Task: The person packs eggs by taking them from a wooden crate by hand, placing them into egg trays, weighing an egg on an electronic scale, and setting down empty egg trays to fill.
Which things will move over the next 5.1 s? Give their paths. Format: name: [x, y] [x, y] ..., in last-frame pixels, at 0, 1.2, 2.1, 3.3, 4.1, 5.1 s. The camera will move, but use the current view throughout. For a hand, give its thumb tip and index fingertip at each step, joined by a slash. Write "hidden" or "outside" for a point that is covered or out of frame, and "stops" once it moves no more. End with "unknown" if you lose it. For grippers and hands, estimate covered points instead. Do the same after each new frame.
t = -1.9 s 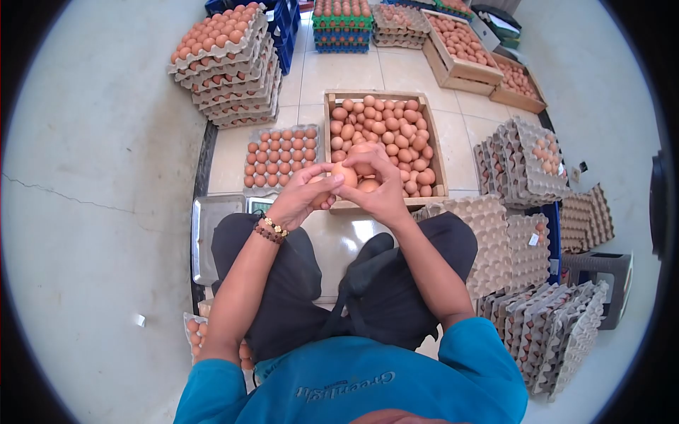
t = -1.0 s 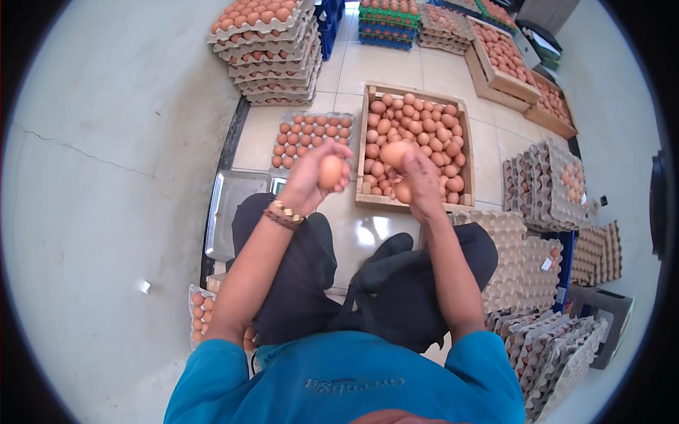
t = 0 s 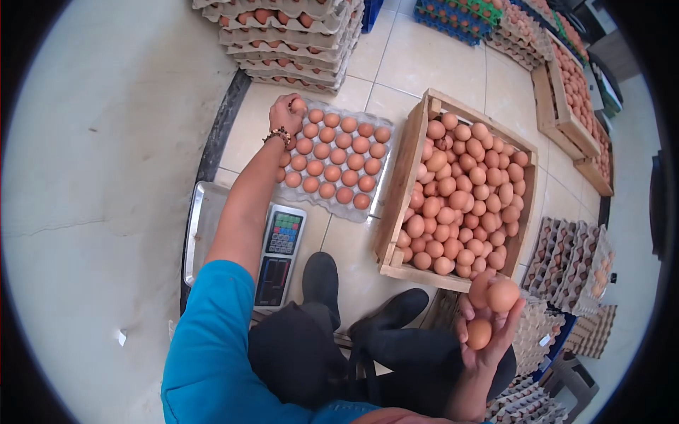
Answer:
brown egg: [298, 106] [297, 124] stops
brown egg: [503, 295] outside outside [187, 400] [204, 394] outside
brown egg: [482, 290] outside outside [178, 408] [193, 404] [193, 404]
brown egg: [478, 333] outside outside [380, 353] [391, 341] outside
left hand: [303, 109]/[299, 96] outside outside [188, 393]/[179, 386] [206, 393]/[196, 389] outside
right hand: [527, 296]/[492, 275] [417, 419]/[390, 405] [388, 420]/[365, 414] [387, 355]/[368, 329] [398, 343]/[379, 316] outside

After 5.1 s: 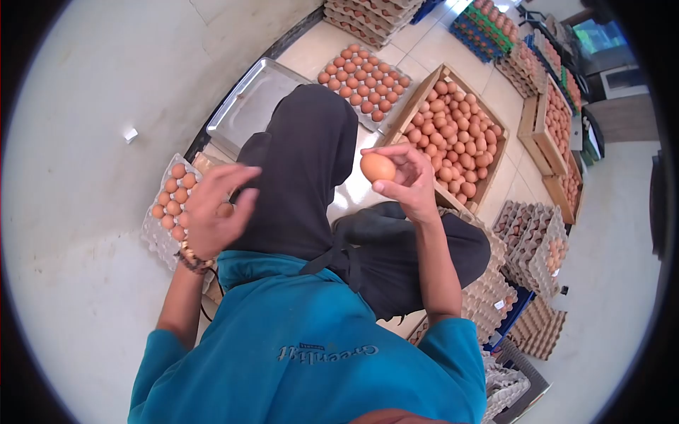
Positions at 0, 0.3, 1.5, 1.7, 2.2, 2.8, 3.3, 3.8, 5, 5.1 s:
brown egg: [378, 166] [367, 189] hidden hidden hidden hidden hidden hidden hidden hidden
grey cardboard egg tray: [502, 401] [502, 401] [502, 401] [502, 401] [502, 401] [502, 401] [489, 409] [521, 423] [124, 154] [98, 190]
left hand: [250, 193]/[252, 171] [363, 205]/[382, 176] [181, 237]/[184, 233] [196, 195]/[209, 185] [331, 150]/[326, 98] [330, 147]/[321, 96] [327, 146]/[320, 98] [325, 143]/[314, 95] [44, 228]/[43, 205] [39, 244]/[35, 225]
right hand: [374, 185]/[380, 146] [364, 200]/[381, 175] [553, 203]/[550, 199] [541, 263]/[550, 261] [449, 277]/[470, 286] [476, 297]/[490, 307] [508, 391]/[497, 396] [523, 407]/[518, 423] [217, 78]/outside [158, 98]/[185, 26]

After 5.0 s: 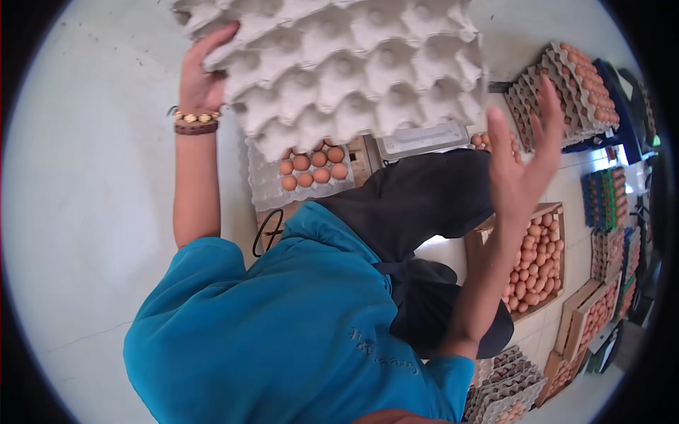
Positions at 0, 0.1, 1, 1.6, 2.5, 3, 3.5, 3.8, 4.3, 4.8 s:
grey cardboard egg tray: [345, 64] [315, 63] [513, 95] [579, 148] [509, 168] stops
left hand: [221, 33]/[239, 18] [197, 38]/[211, 22] [401, 2]/outside [567, 84]/[569, 65] [493, 137]/[492, 129] [519, 143]/[523, 127] [526, 146]/[540, 133] [561, 198]/[578, 195] [550, 223]/[554, 219] [573, 247]/[568, 251]
right hand: [493, 107]/[541, 85] [444, 71]/[486, 48] [556, 148]/[574, 151] [583, 188]/[591, 198] [510, 195]/[518, 203] [541, 208]/[550, 211] [532, 253]/[538, 257] [522, 244]/[523, 248] [527, 244]/[530, 247] [552, 244]/[569, 243]

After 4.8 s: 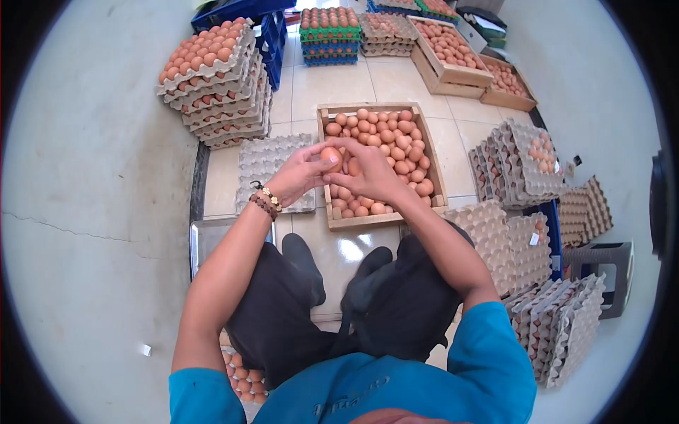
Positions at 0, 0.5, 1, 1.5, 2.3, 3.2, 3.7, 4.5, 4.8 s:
brown egg: [331, 158] [308, 152] [300, 155] [305, 160] [270, 169] hidden hidden hidden hidden
brown egg: [354, 165] [343, 156] [333, 150] [328, 156] [284, 167] [297, 175] stops
brown egg: hidden hidden hidden hidden hidden hidden hidden [347, 159] [330, 173]
left hand: [333, 149]/[344, 145] [304, 134]/[319, 138] [295, 140]/[308, 138] [297, 137]/[321, 143] [288, 161]/[287, 163] [290, 172]/[283, 176] [302, 174]/[301, 164] [347, 162]/[351, 154] [338, 166]/[343, 168]
right hand: [329, 178]/[333, 147] [350, 145]/[334, 140] [329, 162]/[330, 137] [334, 166]/[330, 134] [366, 133]/[371, 117] [403, 117]/[401, 110] [407, 114]/[405, 109] [385, 188]/[387, 186] [390, 201]/[388, 194]

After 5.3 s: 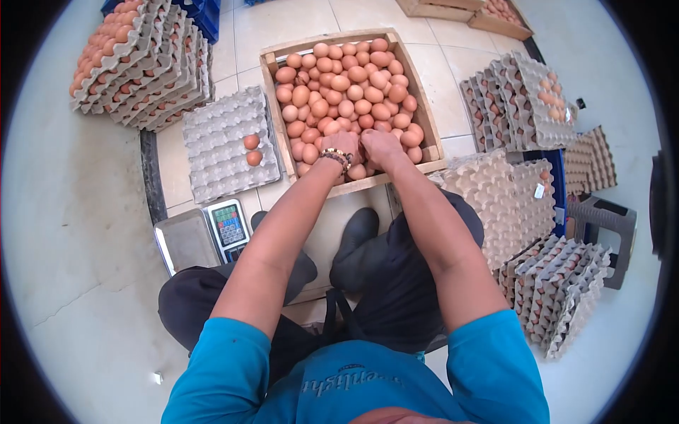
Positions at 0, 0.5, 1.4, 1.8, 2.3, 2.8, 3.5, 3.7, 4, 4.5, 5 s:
brown egg: hidden [368, 129] [276, 119] [251, 170] [258, 173] stops
brown egg: hidden hidden [260, 139] [211, 160] [237, 162] stops
brown egg: hidden hidden hidden hidden hidden hidden [294, 97] [292, 100] [295, 103] [232, 100] [235, 147]
left hand: [361, 151]/[350, 147] [361, 157]/[351, 140] [263, 111]/[272, 127] [210, 149]/[214, 149] [236, 170]/[237, 155] [215, 191]/[218, 182] [246, 153]/[249, 141] [278, 122]/[276, 107] [303, 109]/[296, 93] [231, 103]/[238, 89] [232, 151]/[233, 142]
right hand: [374, 157]/[370, 148] [366, 128]/[372, 124] [267, 129]/[268, 111] [248, 171]/[247, 164] [247, 168]/[249, 165] [305, 110]/[298, 93] [301, 110]/[297, 88] [296, 113]/[294, 88] [298, 121]/[293, 90] [304, 123]/[309, 101] [305, 117]/[315, 108]

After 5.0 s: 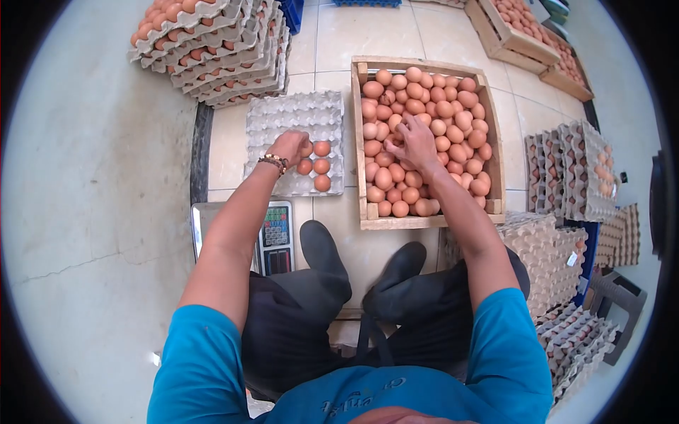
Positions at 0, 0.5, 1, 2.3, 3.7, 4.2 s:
pair of brown eggs: hidden hidden hidden [371, 177] [342, 272] [342, 275]
pair of brown eggs: hidden hidden hidden [432, 145] [424, 260] [424, 263]
left hand: [301, 153]/[304, 144] [300, 148]/[309, 141] [398, 174]/[401, 159] [376, 141]/[396, 179] [309, 257]/[359, 226] [316, 264]/[361, 229]
right hand: [389, 141]/[401, 134] [396, 153]/[403, 150] [412, 172]/[406, 154] [424, 135]/[405, 125] [481, 241]/[426, 204] [479, 243]/[425, 206]

